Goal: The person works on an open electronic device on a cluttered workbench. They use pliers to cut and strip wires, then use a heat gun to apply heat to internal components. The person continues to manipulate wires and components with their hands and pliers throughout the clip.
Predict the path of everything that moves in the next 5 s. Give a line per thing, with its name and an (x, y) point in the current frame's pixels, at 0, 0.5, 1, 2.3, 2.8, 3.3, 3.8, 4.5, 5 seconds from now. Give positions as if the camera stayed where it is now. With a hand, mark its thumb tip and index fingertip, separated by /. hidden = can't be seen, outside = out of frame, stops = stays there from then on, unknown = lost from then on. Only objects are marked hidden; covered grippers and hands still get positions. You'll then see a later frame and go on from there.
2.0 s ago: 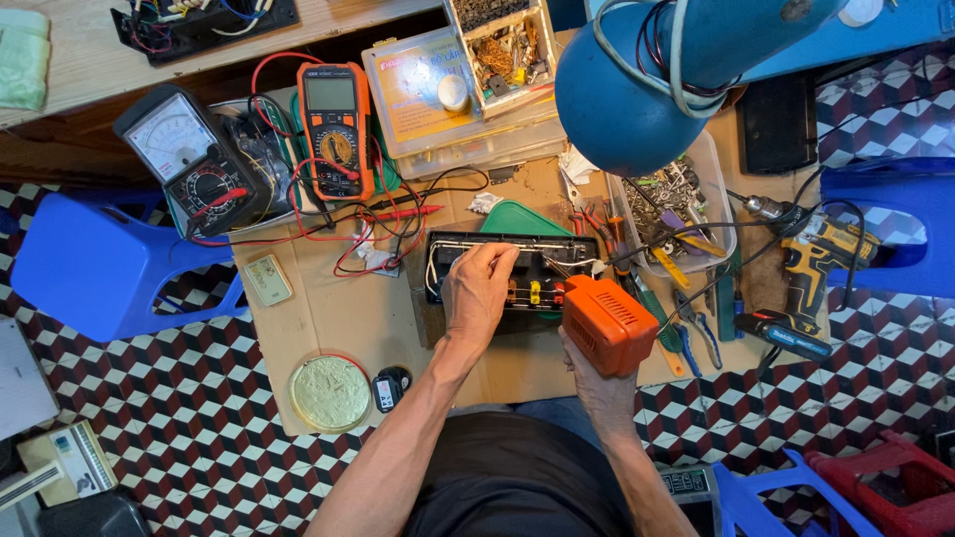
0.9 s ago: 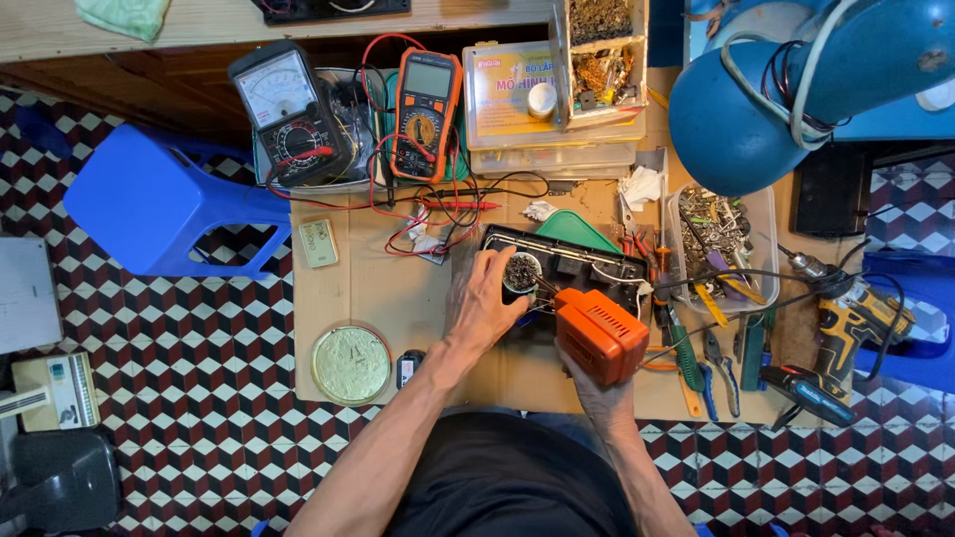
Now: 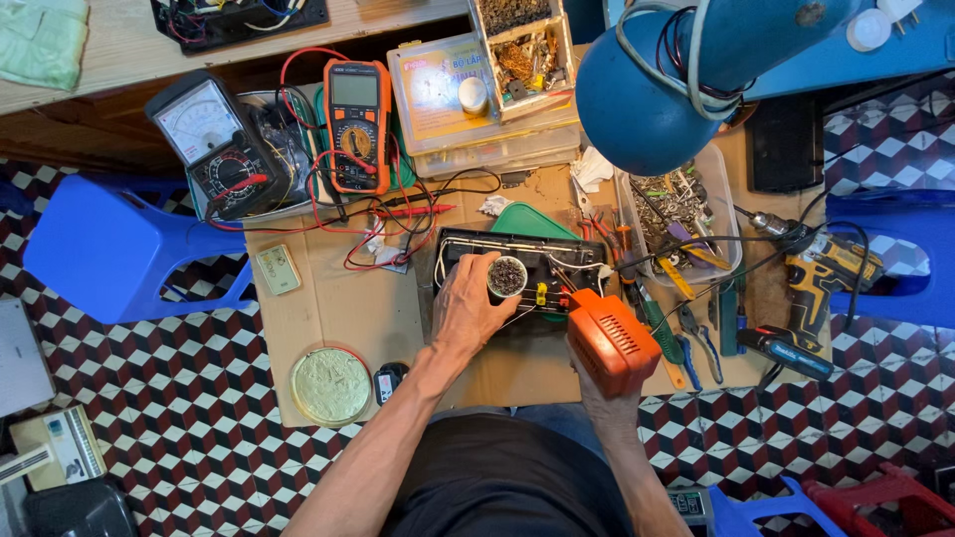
small round tin of dark flux: (506, 276) (503, 275) (503, 277) (503, 276) (503, 277) (480, 269) (475, 263) stops
thin piece of solder wire: (516, 316) (516, 315) (515, 317) (513, 317) (515, 318) (501, 311) (514, 306) (537, 257) (537, 256)
left hand: (515, 296)/(495, 255) (512, 294)/(494, 253) (511, 296)/(494, 254) (511, 298)/(494, 256) (511, 297)/(494, 255) (489, 294)/(469, 243) (504, 311)/(502, 300) (524, 263)/(518, 265) (525, 262)/(520, 264)
right hand: (574, 347)/(592, 323) (575, 348)/(578, 323) (584, 362)/(565, 336) (579, 364)/(565, 338) (572, 360)/(563, 335) (572, 352)/(600, 323) (571, 351)/(612, 323) (569, 352)/(597, 322) (566, 356)/(586, 324)

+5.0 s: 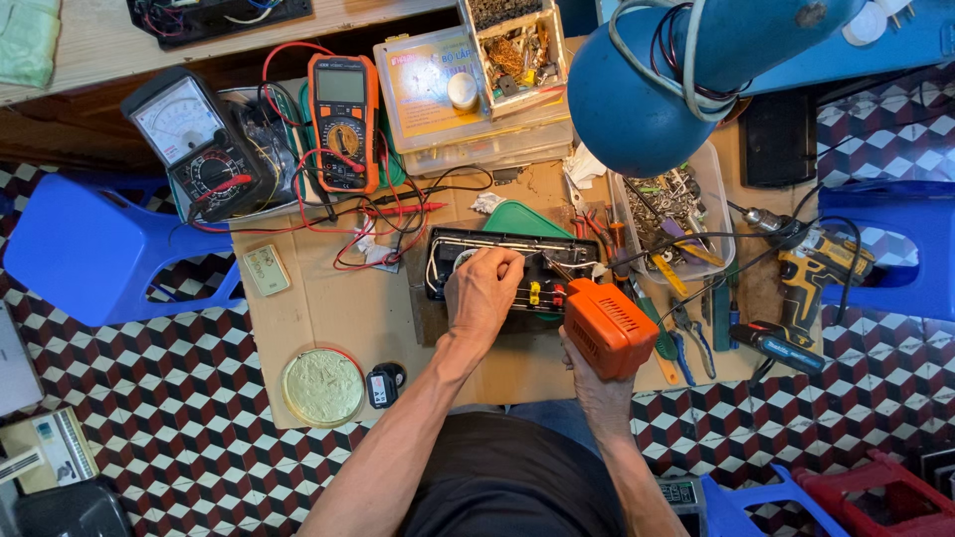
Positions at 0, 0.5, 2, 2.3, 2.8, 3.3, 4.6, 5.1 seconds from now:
right hand: (560, 354)/(580, 322) (560, 353)/(562, 330) (562, 344)/(590, 315) (562, 347)/(591, 317) (559, 345)/(585, 317) (558, 344)/(583, 317) (560, 348)/(585, 317) (557, 341)/(590, 311)

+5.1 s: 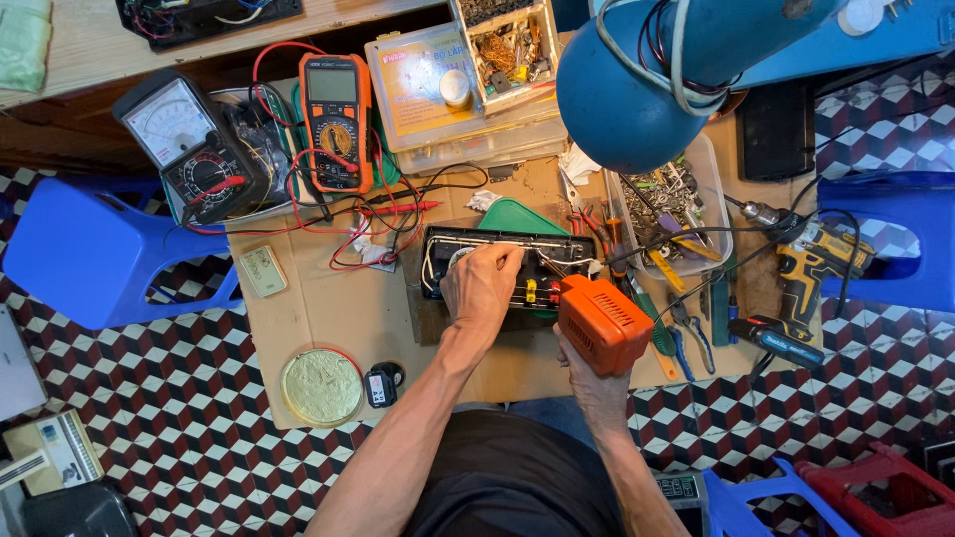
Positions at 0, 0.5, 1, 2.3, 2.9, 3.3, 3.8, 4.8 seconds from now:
orange soldering gun: (603, 322) (706, 408) (775, 348) (696, 204) stops
small round tin of dark flux: (460, 261) (460, 261) (460, 261) (490, 298) (421, 307) (381, 313) stops
open black electronic device with white wiring: (513, 268) (513, 268) (513, 268) (513, 268) (513, 268) (518, 289) (528, 272) (541, 257)
thin piece of solder wire: (530, 249) (510, 326) (507, 352) (485, 356) stops
left hand: (519, 251)/(514, 252) (498, 337)/(497, 332) (500, 375)/(495, 368) (492, 325)/(470, 285) (423, 319)/(396, 284) (480, 328)/(492, 249) (496, 320)/(501, 225) (509, 290)/(504, 227)
right hand: (558, 341)/(591, 310) (663, 405)/(683, 391) (776, 370)/(826, 364) (633, 371)/(649, 347) (623, 337)/(636, 319) (608, 305)/(619, 292) (615, 272)/(597, 280) (647, 225)/(618, 264)

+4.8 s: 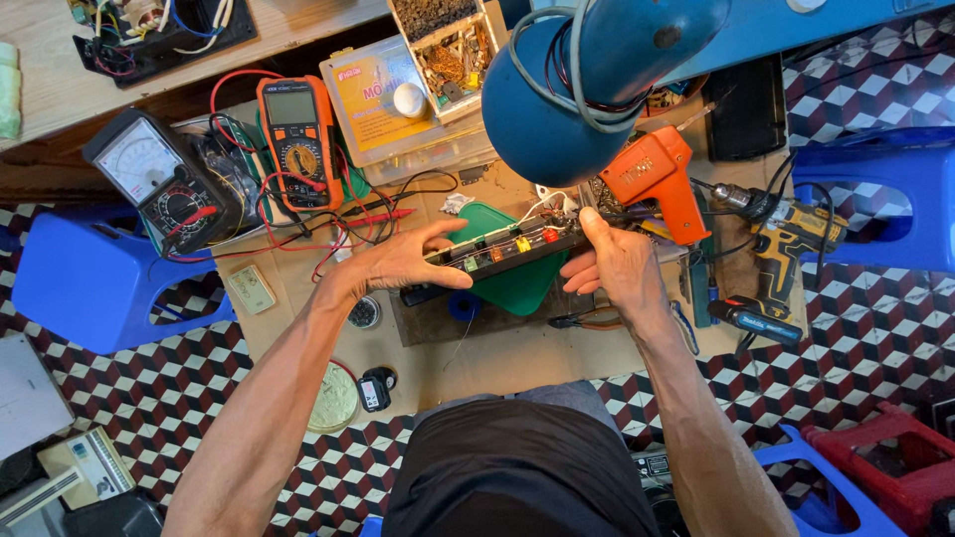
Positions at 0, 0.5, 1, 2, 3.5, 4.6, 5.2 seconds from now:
open black electronic device with white wiring: (500, 249) (492, 263) (490, 282) (479, 281) (489, 275) (476, 277) (476, 277)
left hand: (463, 286)/(462, 222) (460, 315)/(458, 230) (461, 328)/(454, 253) (423, 286)/(378, 250) (446, 264)/(408, 240) (549, 289)/(544, 283) (557, 286)/(547, 271)
right hand: (591, 211)/(574, 251) (585, 272)/(588, 266) (552, 270)/(549, 254) (546, 280)/(536, 268) (552, 304)/(536, 273) (582, 276)/(583, 264) (584, 267)/(577, 259)

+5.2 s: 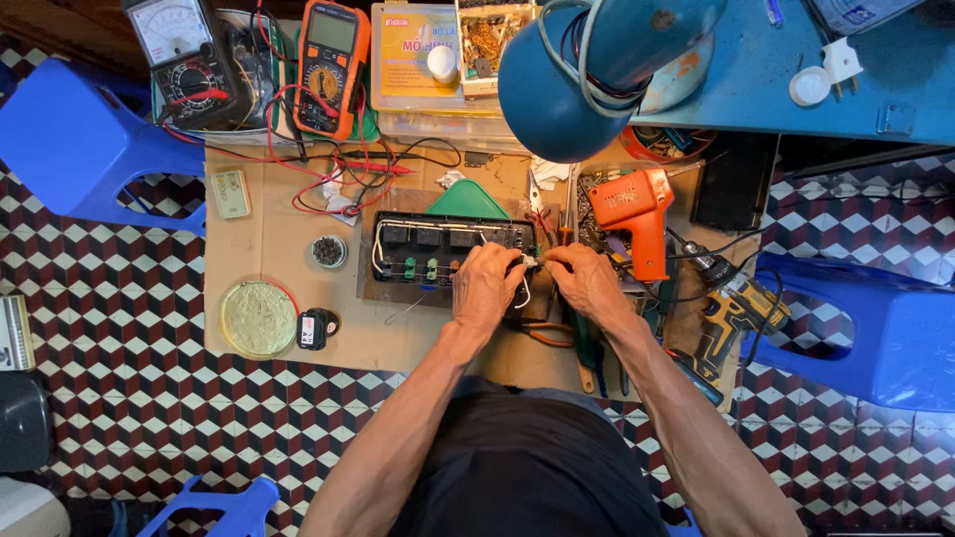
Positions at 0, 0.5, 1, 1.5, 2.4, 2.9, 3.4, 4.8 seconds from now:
left hand: (522, 271)/(517, 254) (528, 266)/(521, 259) (529, 260)/(525, 252) (520, 254)/(515, 249) (506, 251)/(509, 244) (527, 298)/(508, 277) (518, 286)/(513, 284) (511, 304)/(509, 302)
right hand: (552, 263)/(548, 256) (550, 259)/(550, 251) (551, 254)/(548, 245) (549, 254)/(548, 250) (530, 254)/(548, 260) (526, 252)/(544, 256) stops

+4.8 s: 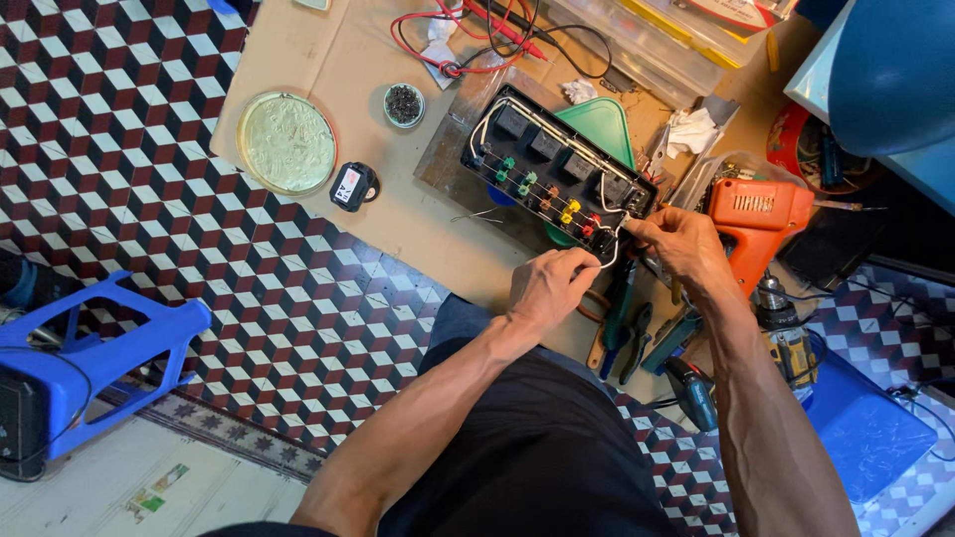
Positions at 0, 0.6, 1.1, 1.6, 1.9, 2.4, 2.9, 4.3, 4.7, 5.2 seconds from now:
left hand: (597, 267)/(595, 265) (578, 230)/(571, 237) (583, 254)/(574, 260) (591, 258)/(582, 260) (600, 257)/(592, 255) (629, 261)/(622, 258) (626, 264)/(623, 259) (589, 222)/(585, 216) (589, 249)/(586, 240) (603, 268)/(605, 257)

